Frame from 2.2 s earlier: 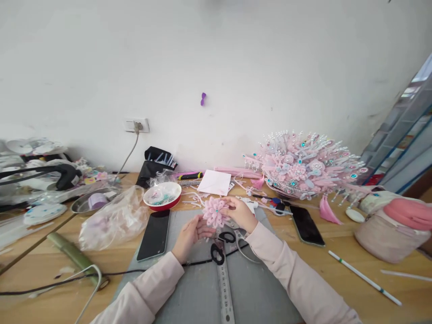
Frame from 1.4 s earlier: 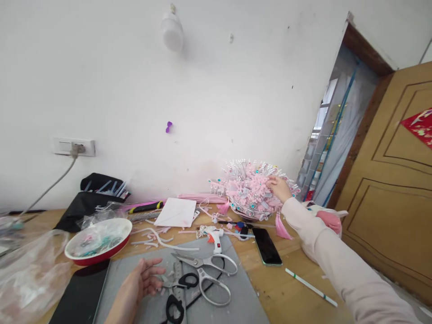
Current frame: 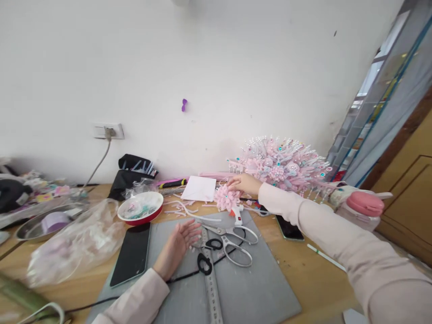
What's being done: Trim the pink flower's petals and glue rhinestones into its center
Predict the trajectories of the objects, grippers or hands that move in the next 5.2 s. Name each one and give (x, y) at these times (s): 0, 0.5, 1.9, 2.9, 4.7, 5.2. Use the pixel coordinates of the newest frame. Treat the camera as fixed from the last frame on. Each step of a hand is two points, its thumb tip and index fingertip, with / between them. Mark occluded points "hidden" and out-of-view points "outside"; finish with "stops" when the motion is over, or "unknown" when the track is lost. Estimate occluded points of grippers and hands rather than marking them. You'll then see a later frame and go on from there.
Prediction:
pink pipe-cleaner flower: (227, 196) (181, 218) hidden (195, 230) (185, 227) (185, 228)
left hand: (182, 221)/(195, 221) (180, 222)/(181, 212) unknown
right hand: (228, 191)/(227, 188) (199, 217)/(181, 208) (127, 247)/(134, 236) (129, 266)/(120, 263) (273, 218)/(287, 212) (275, 220)/(284, 208)

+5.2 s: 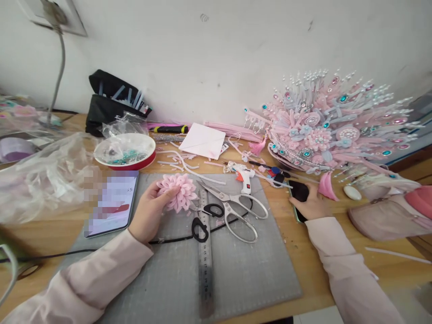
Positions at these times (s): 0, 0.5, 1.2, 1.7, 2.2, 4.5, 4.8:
pink pipe-cleaner flower: (178, 192) (177, 193) (173, 191) (175, 191) (173, 189) (170, 184) (171, 184)
left hand: (181, 188)/(177, 182) (180, 188)/(176, 184) (176, 186)/(173, 184) (176, 185)/(173, 182) (175, 185)/(173, 182) (169, 180)/(169, 180) (169, 181)/(170, 177)
right hand: (290, 197)/(305, 185) (318, 222)/(312, 217) (322, 196)/(308, 198) (322, 198)/(308, 201) (325, 199)/(310, 202) (326, 208)/(313, 205) (316, 194)/(305, 193)

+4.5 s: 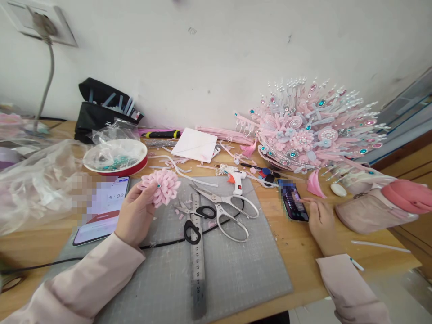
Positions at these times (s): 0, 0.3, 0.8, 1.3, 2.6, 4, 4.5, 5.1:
right hand: (311, 204)/(300, 202) (303, 191)/(294, 191) (307, 189)/(297, 197) (308, 190)/(300, 200) (303, 191)/(294, 189) (308, 191)/(297, 191) (303, 190)/(297, 191) (279, 191)/(295, 185)

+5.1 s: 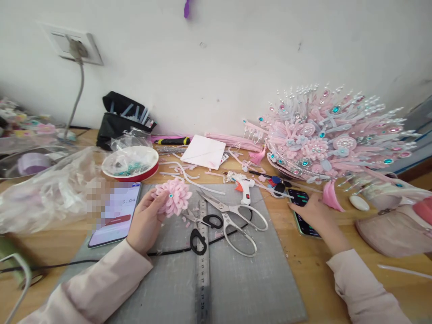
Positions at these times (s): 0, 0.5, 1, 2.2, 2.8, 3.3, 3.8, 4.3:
pink pipe-cleaner flower: (172, 196) (179, 197) (180, 204) (174, 198) (178, 201) (180, 203) (176, 202) (174, 199)
large silver scissors: (228, 212) (228, 212) (228, 212) (228, 211) (227, 211) (242, 204) (222, 218) (223, 211)
left hand: (170, 192)/(170, 191) (162, 191)/(173, 186) (181, 201)/(177, 194) (175, 193)/(173, 190) (180, 197)/(179, 192) (182, 199)/(180, 193) (177, 194)/(176, 189) (171, 192)/(171, 190)

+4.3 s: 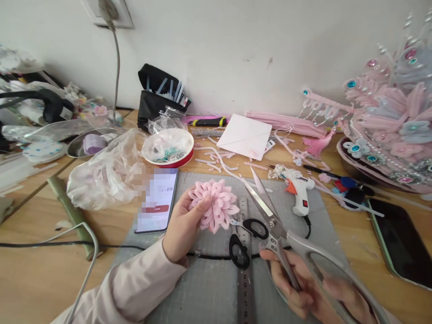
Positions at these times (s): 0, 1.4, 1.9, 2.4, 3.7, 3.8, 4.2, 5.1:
pink pipe-cleaner flower: (213, 204) (216, 208) (210, 204) (218, 210) (230, 217) (232, 219) (236, 218) (236, 222)
large silver scissors: (280, 234) (269, 245) (268, 249) hidden (271, 240) (271, 240) (274, 238) hidden
left hand: (211, 196)/(210, 190) (217, 204)/(220, 190) (211, 200)/(221, 208) (220, 207)/(229, 216) (220, 228)/(243, 231) (215, 230)/(242, 231) (219, 227)/(242, 212) (222, 239)/(241, 214)
right hand: (326, 284)/(267, 256) (299, 277)/(251, 268) (306, 315)/(248, 269) unknown

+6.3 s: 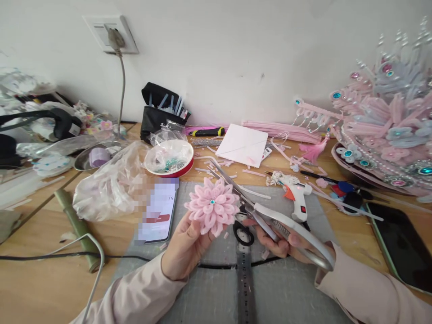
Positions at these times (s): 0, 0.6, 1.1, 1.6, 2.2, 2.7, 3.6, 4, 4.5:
left hand: (199, 219)/(210, 196) (194, 217)/(209, 198) (200, 228)/(211, 201) (200, 226)/(212, 201) (202, 230)/(211, 195) (201, 224)/(212, 196) (191, 213)/(209, 206) (190, 215)/(212, 213) (194, 220)/(210, 212)

